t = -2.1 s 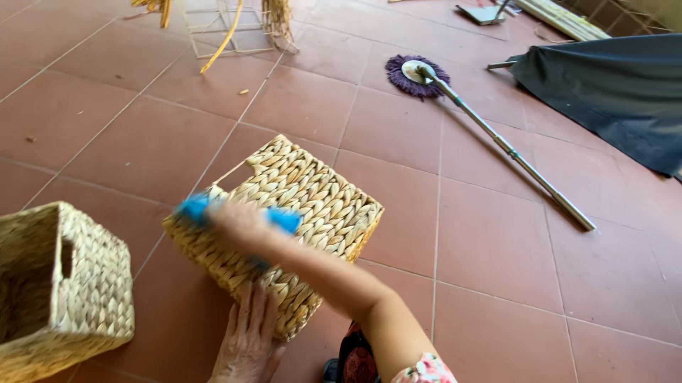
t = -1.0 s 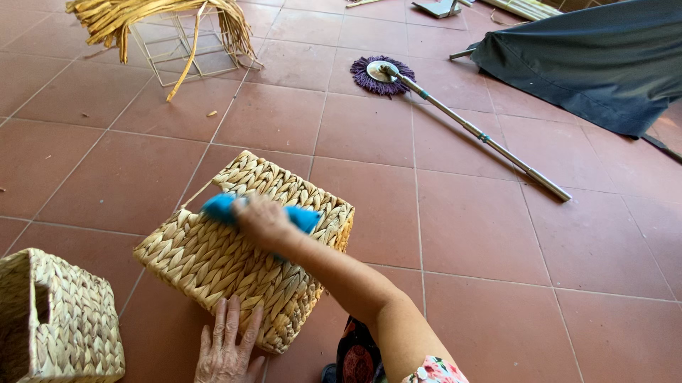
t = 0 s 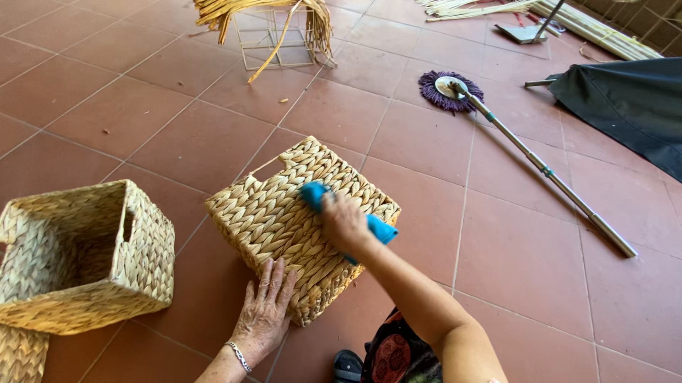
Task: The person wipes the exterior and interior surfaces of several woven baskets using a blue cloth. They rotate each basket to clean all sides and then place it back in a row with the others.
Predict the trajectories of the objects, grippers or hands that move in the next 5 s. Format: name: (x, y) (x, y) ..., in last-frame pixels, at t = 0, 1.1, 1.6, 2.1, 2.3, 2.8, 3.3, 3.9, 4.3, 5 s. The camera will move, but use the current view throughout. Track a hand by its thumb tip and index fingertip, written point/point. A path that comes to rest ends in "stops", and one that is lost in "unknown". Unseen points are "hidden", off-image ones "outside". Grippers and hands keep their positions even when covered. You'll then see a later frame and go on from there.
blue cloth: (348, 214) (371, 226) (343, 240) (313, 256) (326, 260) (334, 261) (291, 306) (315, 271) (348, 227) (347, 240)
medium woven basket: (302, 229) (313, 221) (299, 221) (239, 277) (226, 269) (249, 255) (272, 252) (283, 268) (261, 265) (241, 266)
left hand: (286, 319)/(294, 268) (292, 314)/(300, 271) (280, 314)/(284, 283) (240, 292)/(211, 261) (231, 308)/(210, 278) (228, 307)/(173, 262) (225, 317)/(187, 260) (228, 310)/(200, 251) (209, 296)/(182, 246) (183, 277)/(153, 247)
right hand: (335, 216)/(329, 201) (359, 225)/(351, 209) unknown

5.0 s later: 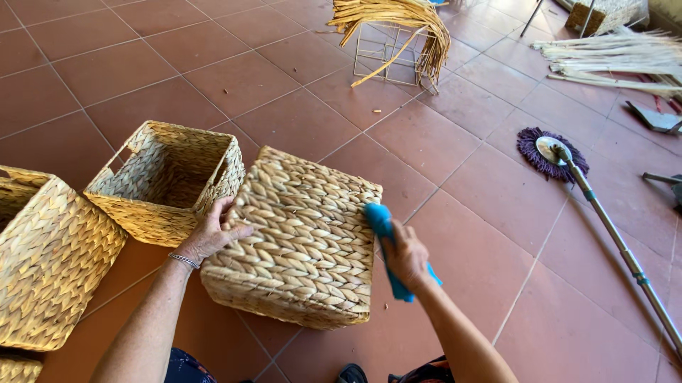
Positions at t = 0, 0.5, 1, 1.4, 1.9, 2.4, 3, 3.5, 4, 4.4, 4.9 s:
blue cloth: (396, 251) (389, 237) (410, 240) (408, 238) (357, 320) (408, 238) (406, 244) (369, 322) (397, 265) (376, 292) (235, 273)
medium woven basket: (295, 239) (297, 240) (331, 216) (325, 236) (307, 248) (294, 247) (295, 253) (299, 255) (298, 254) (301, 253) (316, 256)
left hand: (249, 229)/(234, 197) (261, 225)/(241, 196) (268, 220)/(263, 229) (275, 227)/(256, 206) (236, 239)/(240, 209) (227, 224)/(222, 217) (226, 225)/(224, 222) (226, 226)/(225, 224) (224, 225)/(225, 222) (223, 226)/(230, 229) (254, 295)/(238, 265)
right hand: (387, 240)/(393, 222) (383, 211)/(383, 210) (412, 220)/(408, 216) (404, 222)/(404, 215) (341, 327)/(331, 299) (387, 230)/(391, 207) (383, 234)/(385, 214) (338, 321)/(333, 295) (375, 258)/(371, 244) (343, 297)/(341, 280) (228, 280)/(211, 254)

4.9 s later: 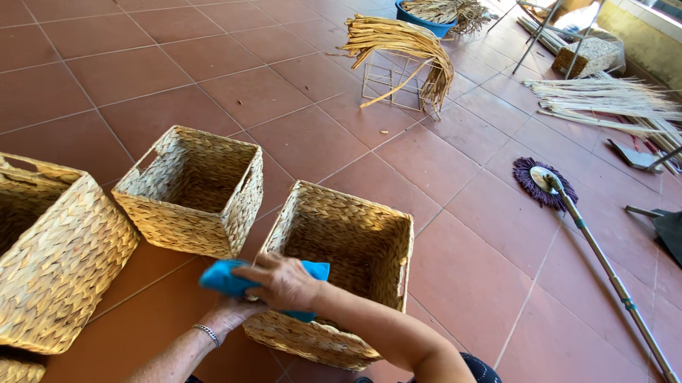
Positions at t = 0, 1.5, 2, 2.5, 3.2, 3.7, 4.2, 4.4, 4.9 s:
blue cloth: (263, 282) (281, 298) (387, 331) (337, 323) (433, 295) (428, 295) (419, 298) stops
medium woven basket: (332, 271) (337, 267) (341, 269) (337, 258) (342, 268) stops
left hand: (273, 306)/(253, 275) (266, 329)/(264, 289) (260, 280)/(263, 272) (267, 293)/(258, 265) (269, 297)/(259, 270) (281, 291)/(278, 280) (309, 338)/(315, 331) (306, 340)/(311, 336) (335, 350)/(341, 334)
right hand: (255, 289)/(242, 261) (261, 307)/(243, 281) (366, 360)/(342, 340) (321, 343)/(300, 321) (409, 287)/(406, 270) (412, 288)/(412, 269) stops

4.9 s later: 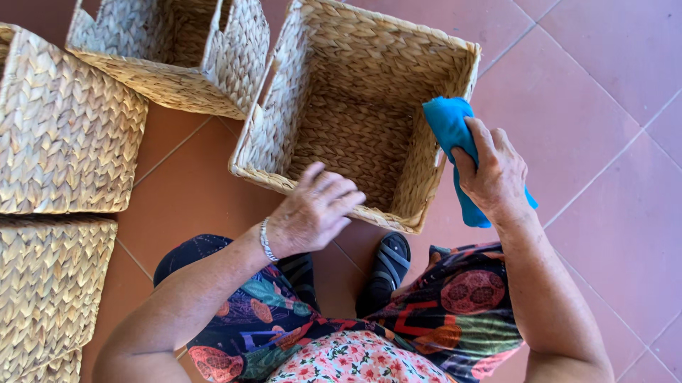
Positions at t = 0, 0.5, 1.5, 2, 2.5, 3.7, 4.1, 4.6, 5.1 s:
blue cloth: (469, 160) (468, 164) (469, 161) (467, 161) (467, 160) (458, 160) (451, 59) (455, 158) (451, 78)
medium woven basket: (357, 115) (353, 114) (357, 110) (359, 109) (356, 109) (338, 95) (334, 100) (328, 104) (337, 103)
left hand: (348, 217)/(356, 202) (384, 230)/(386, 220) (403, 224)/(419, 197) (411, 227)/(419, 197) (412, 240)/(420, 202) (269, 173)/(294, 139) (336, 180)/(322, 171) (335, 177)/(317, 178) (341, 181)/(332, 171)
right hand: (455, 149)/(468, 119) (455, 153)/(468, 122) (455, 152)/(468, 119) (453, 151)/(469, 118) (450, 151)/(465, 117) (436, 148)/(434, 119) (421, 48)/(423, 20) (422, 138)/(424, 113) (426, 70)/(433, 38)

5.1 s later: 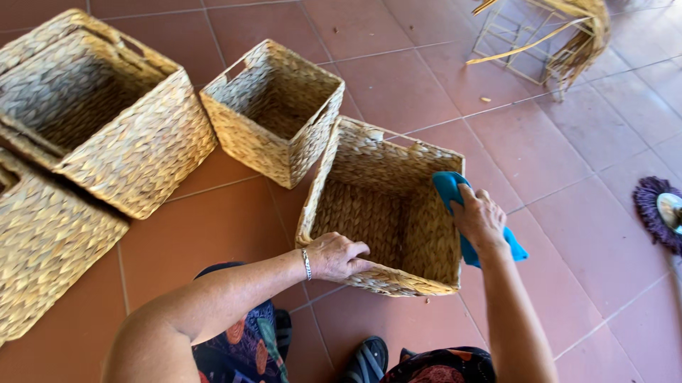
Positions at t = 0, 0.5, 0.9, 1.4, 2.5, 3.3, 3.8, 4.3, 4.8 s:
blue cloth: (471, 217) (475, 237) (474, 214) (472, 273) (499, 258) (360, 247) (338, 275) (381, 263) (420, 288)
medium woven basket: (384, 207) (385, 200) (388, 203) (392, 203) (376, 219) (223, 192) (224, 193) (192, 187) (192, 187)
small woven basket: (274, 111) (274, 111) (274, 111) (274, 111) (274, 111) (274, 111) (274, 111) (274, 111) (280, 90)
left hand: (372, 270)/(363, 259) (372, 275)/(360, 267) (373, 268)/(364, 263) (341, 211)/(316, 173) (306, 216)/(307, 193) (134, 208)/(135, 189) (137, 169)/(132, 144) (286, 125)/(275, 109) (306, 135)/(304, 131)
right hand: (453, 205)/(461, 185) (453, 219)/(458, 205) (456, 199)/(464, 181) (470, 268)/(479, 252) (499, 247)/(489, 244) (347, 224)/(337, 220) (312, 260)/(309, 255) (360, 251)/(358, 232) (402, 272)/(402, 253)

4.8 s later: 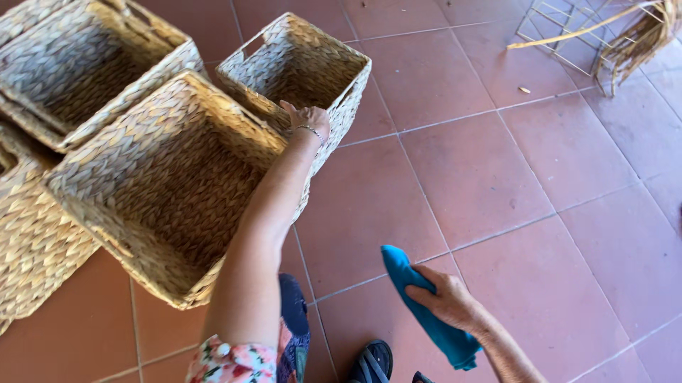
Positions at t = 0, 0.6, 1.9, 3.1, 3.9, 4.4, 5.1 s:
blue cloth: (428, 306) (511, 269) (493, 219) (480, 201) (523, 243) (499, 289) (502, 352)
small woven basket: (295, 83) (484, 217) (470, 256) (454, 256) (460, 250) (486, 246) (489, 252)
left hand: (321, 131)/(319, 127) (437, 177)/(420, 180) (394, 208)/(385, 223) (389, 203)/(393, 217) (394, 207)/(388, 226) (396, 208)/(400, 218) (391, 211)/(398, 220)
right hand: (411, 288)/(412, 266) (508, 259)/(534, 245) (478, 210)/(486, 192) (466, 189)/(474, 174) (507, 223)/(518, 212) (481, 273)/(492, 251) (492, 330)/(511, 313)

